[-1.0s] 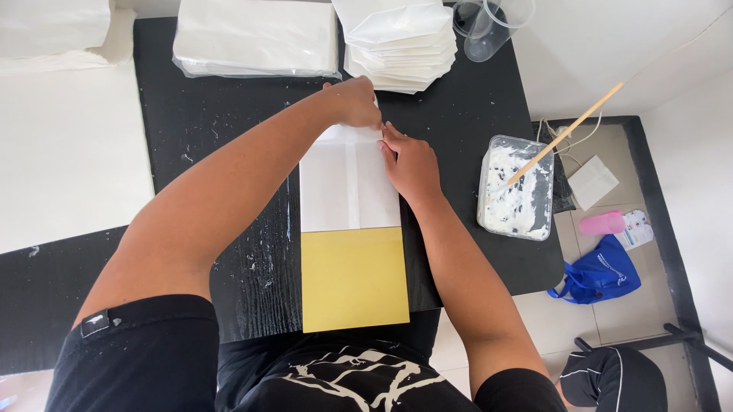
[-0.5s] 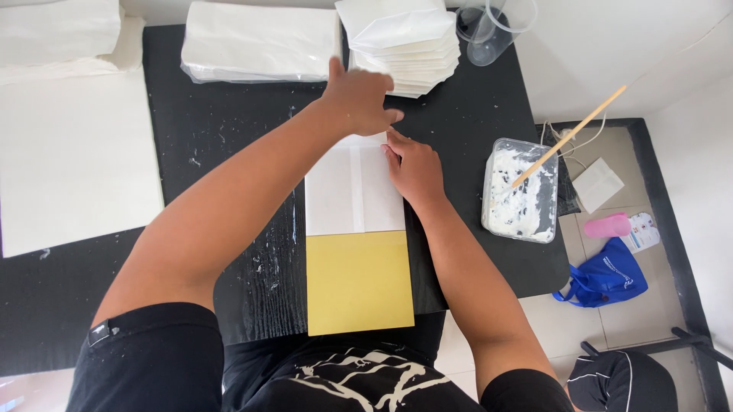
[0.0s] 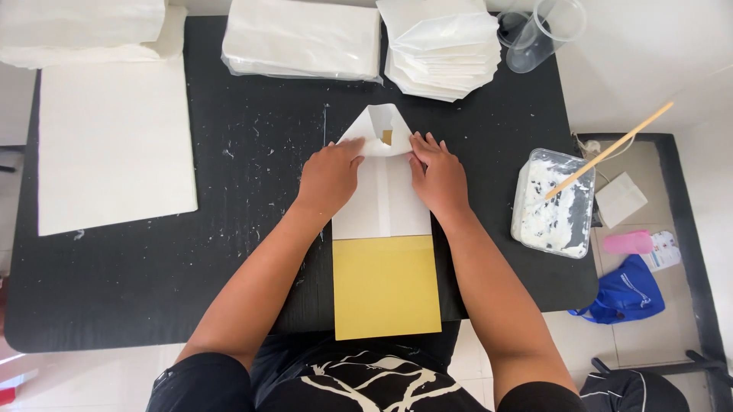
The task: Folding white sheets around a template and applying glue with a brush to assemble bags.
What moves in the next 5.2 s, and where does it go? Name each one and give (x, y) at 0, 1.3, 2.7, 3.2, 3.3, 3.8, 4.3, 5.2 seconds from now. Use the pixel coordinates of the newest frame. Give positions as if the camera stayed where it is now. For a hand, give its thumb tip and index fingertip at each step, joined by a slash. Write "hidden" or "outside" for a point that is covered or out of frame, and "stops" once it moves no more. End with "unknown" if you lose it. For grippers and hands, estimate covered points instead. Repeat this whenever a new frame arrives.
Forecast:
left hand: (358, 160)/(362, 142) (371, 208)/(383, 183) (392, 187)/(400, 132) (363, 214)/(376, 202) (355, 202)/(366, 187) (387, 199)/(379, 149) (376, 193)/(380, 173) (371, 194)/(377, 183)
right hand: (410, 157)/(410, 136) (386, 170)/(405, 143) (382, 171)/(405, 135) (397, 168)/(394, 138) (402, 175)/(386, 144) (405, 183)/(386, 145) (399, 186)/(379, 159) (397, 195)/(377, 166)

